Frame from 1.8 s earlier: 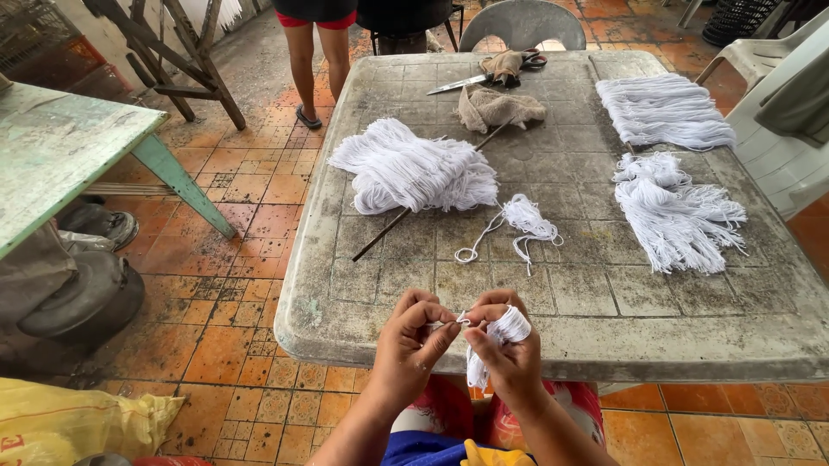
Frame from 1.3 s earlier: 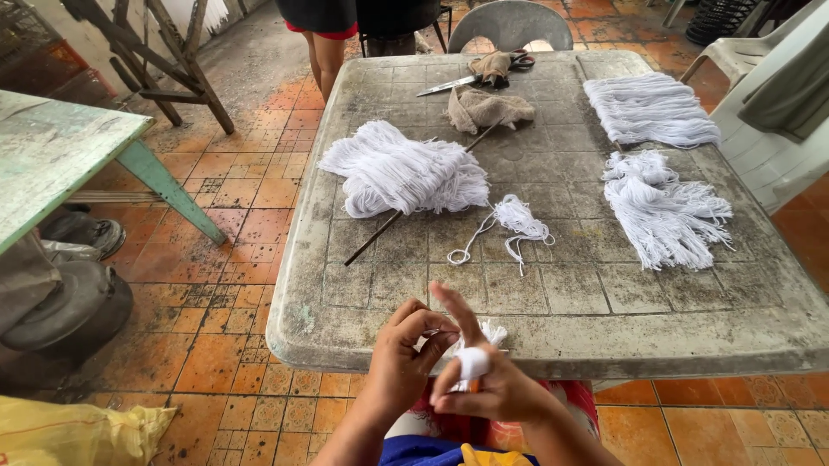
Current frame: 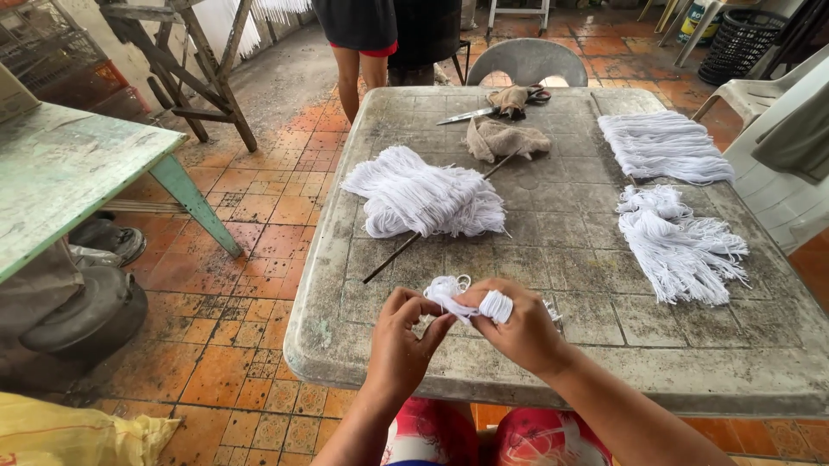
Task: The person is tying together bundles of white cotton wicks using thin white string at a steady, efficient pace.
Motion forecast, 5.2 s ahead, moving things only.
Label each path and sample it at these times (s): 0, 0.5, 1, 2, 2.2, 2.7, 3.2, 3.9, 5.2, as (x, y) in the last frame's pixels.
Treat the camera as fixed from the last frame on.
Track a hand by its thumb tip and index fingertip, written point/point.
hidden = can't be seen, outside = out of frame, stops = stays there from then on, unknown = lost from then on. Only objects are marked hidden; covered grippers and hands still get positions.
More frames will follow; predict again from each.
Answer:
small bundle of looped white wicks: (497, 307) (548, 287) (549, 294) (539, 296) (551, 296) (543, 313) (548, 304) (692, 302) (568, 322)
tangled clump of white strings: (447, 294) (507, 278) (513, 275) (483, 270) (476, 265) (467, 302) (461, 284) (419, 285) (386, 262)
left hand: (453, 319)/(443, 316) (291, 314)/(295, 319) (289, 311)/(293, 314) (451, 268)/(452, 269) (432, 257)/(434, 261) (435, 291)/(435, 287) (416, 270)/(422, 269) (393, 289)/(397, 287) (451, 292)/(447, 277)
right hand: (467, 317)/(461, 297) (520, 276)/(518, 269) (540, 266)/(536, 263) (517, 288)/(513, 279) (538, 275)/(533, 280) (520, 302)/(520, 294) (528, 280)/(517, 279) (764, 238)/(745, 223) (539, 310)/(532, 313)

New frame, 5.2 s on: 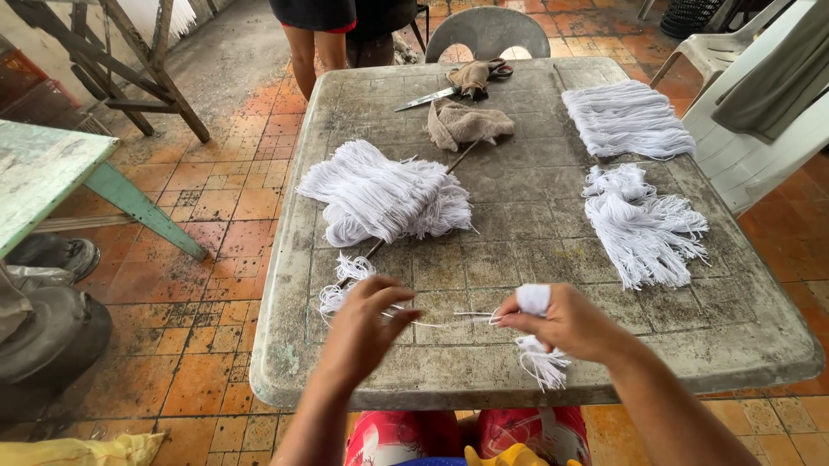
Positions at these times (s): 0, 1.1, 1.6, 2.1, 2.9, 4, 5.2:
small bundle of looped white wicks: (538, 334) (538, 335) (524, 339) (524, 345) (504, 336) (496, 323) (561, 330)
left hand: (419, 314)/(414, 295) (416, 325)/(412, 321) (366, 336)/(361, 337) (363, 341)/(355, 339) (464, 340)/(467, 324) (444, 326)/(441, 327) (369, 295)/(373, 291)
right hand: (509, 324)/(502, 325) (534, 289)/(530, 292) (509, 308)/(510, 310) (529, 294)/(529, 306) (466, 335)/(460, 325) (460, 323)/(464, 318) (610, 283)/(616, 251)

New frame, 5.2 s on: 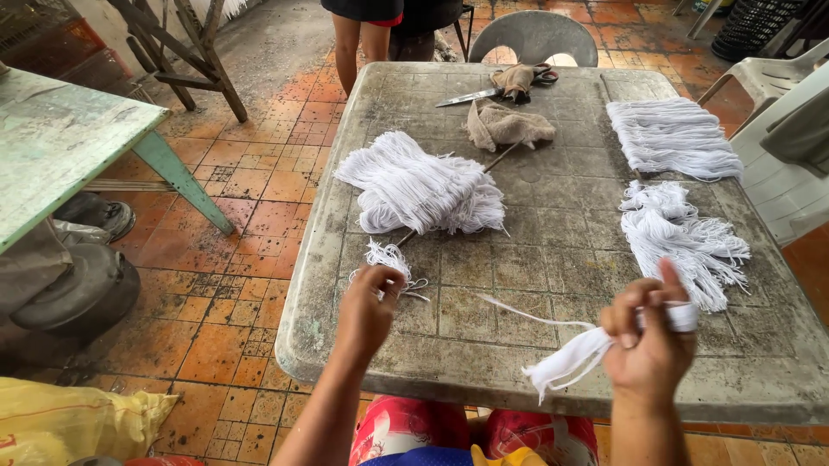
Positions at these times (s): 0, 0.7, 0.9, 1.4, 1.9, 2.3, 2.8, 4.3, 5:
small bundle of looped white wicks: (598, 340) (528, 309) (539, 315) (531, 319) (668, 314) (547, 321) (536, 316) (558, 361) (573, 352)
tangled clump of white strings: (386, 264) (468, 326) (463, 321) (451, 311) (321, 281) (342, 288) stops
left hand: (401, 285)/(405, 282) (459, 328)/(457, 321) (459, 320)/(448, 319) (438, 314)/(437, 307) (304, 270)/(301, 271) (494, 334)/(502, 285) (473, 321)/(471, 321) (402, 324)/(393, 325) (403, 337)/(399, 329)
right hand: (657, 299)/(668, 267) (489, 313)/(479, 302) (495, 319)/(496, 321) (513, 316)/(502, 324) (727, 265)/(727, 279) (503, 332)/(500, 322) (496, 343)/(487, 302) (559, 303)/(557, 310) (599, 300)/(589, 298)

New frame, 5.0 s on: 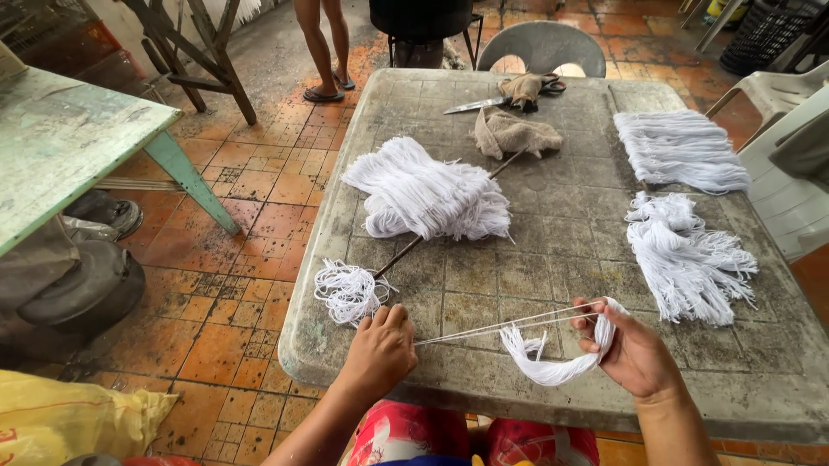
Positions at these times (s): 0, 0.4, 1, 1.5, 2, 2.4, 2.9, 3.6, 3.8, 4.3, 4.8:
small bundle of looped white wicks: (579, 362) (522, 359) (529, 344) (520, 335) (522, 333) (484, 363) (502, 364) (499, 347) (499, 349) (522, 338) (659, 324)
left hand: (408, 342)/(404, 335) (478, 344)/(488, 321) (488, 356)/(483, 358) (473, 332)/(472, 328) (472, 331)/(465, 336) (466, 335)/(466, 339) (477, 364)/(479, 361) (468, 339)/(473, 334) (481, 351)/(477, 347) (493, 368)/(508, 358) (362, 305)/(356, 301)
right hand: (606, 311)/(596, 309) (485, 366)/(497, 364) (501, 346)/(493, 351) (487, 338)/(487, 341) (483, 331)/(479, 332) (449, 404)/(455, 395) (474, 386)/(462, 308) (487, 365)/(476, 377) (485, 373)/(476, 385) (496, 345)/(511, 275) (669, 301)/(701, 247)

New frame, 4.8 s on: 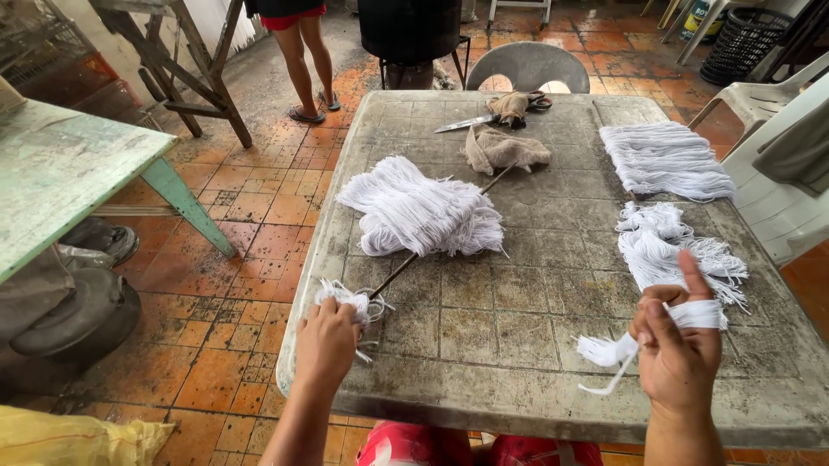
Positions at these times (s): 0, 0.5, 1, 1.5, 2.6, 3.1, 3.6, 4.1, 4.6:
small bundle of looped white wicks: (648, 331) (520, 352) (533, 350) (553, 382) (537, 333) (616, 328) (642, 267) (643, 261) (669, 253)
tangled clump of white strings: (345, 304) (377, 344) (362, 324) (526, 346) stops
thin rod strung with white wicks: (425, 212) (425, 212) (425, 212) (425, 212) (425, 212) (406, 164) (428, 270) (451, 313) (458, 317)
left hand: (357, 323)/(351, 319) (359, 342)/(363, 362) (359, 336)/(359, 333) (492, 394)/(499, 391) (420, 283)/(418, 262) (357, 218)/(359, 190) (312, 293)/(327, 273) (337, 332)/(359, 310) (346, 332)/(367, 310)
right hand: (655, 308)/(683, 254) (484, 368)/(480, 365) (504, 369)/(503, 372) (477, 440)/(472, 435) (601, 310)/(592, 299) (678, 278)/(674, 280) (681, 233)/(678, 223) (676, 234)/(689, 214) (661, 248)/(686, 235)

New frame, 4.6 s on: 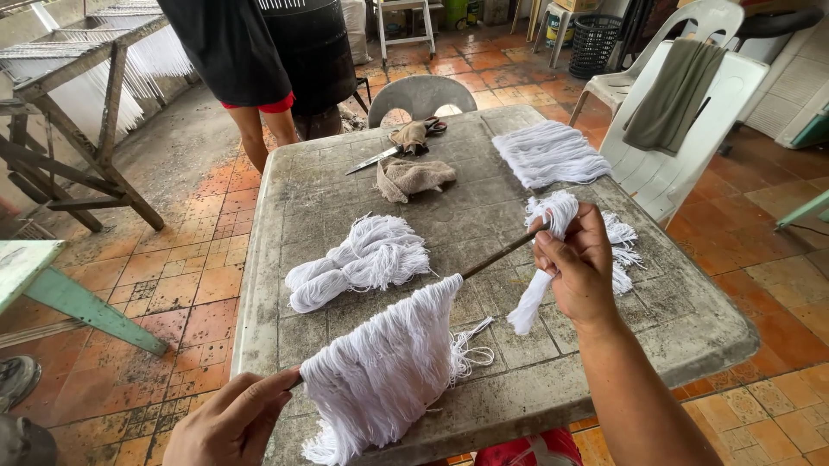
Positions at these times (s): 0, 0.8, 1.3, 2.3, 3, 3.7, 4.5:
small bundle of looped white wicks: (549, 239) (484, 276) (482, 305) hidden hidden hidden hidden
tangled clump of white strings: (464, 353) (464, 353) (464, 353) (464, 353) (425, 376) (413, 350) (417, 353)
thin rod strung with white wicks: (387, 349) (404, 340) (406, 346) (327, 281) (328, 280) (320, 289) (320, 289)
left hand: (281, 399)/(298, 370) (314, 384)/(329, 360) (312, 390)/(317, 368) (227, 262)/(216, 268) (355, 345)/(351, 314) (346, 350)/(349, 351) (396, 355)/(393, 354)
right hand: (542, 237)/(557, 222) (461, 297)/(480, 273) (506, 295)/(479, 225) (451, 387)/(444, 364) (455, 391)/(441, 337) (458, 332)/(457, 314) (436, 353)/(432, 328)

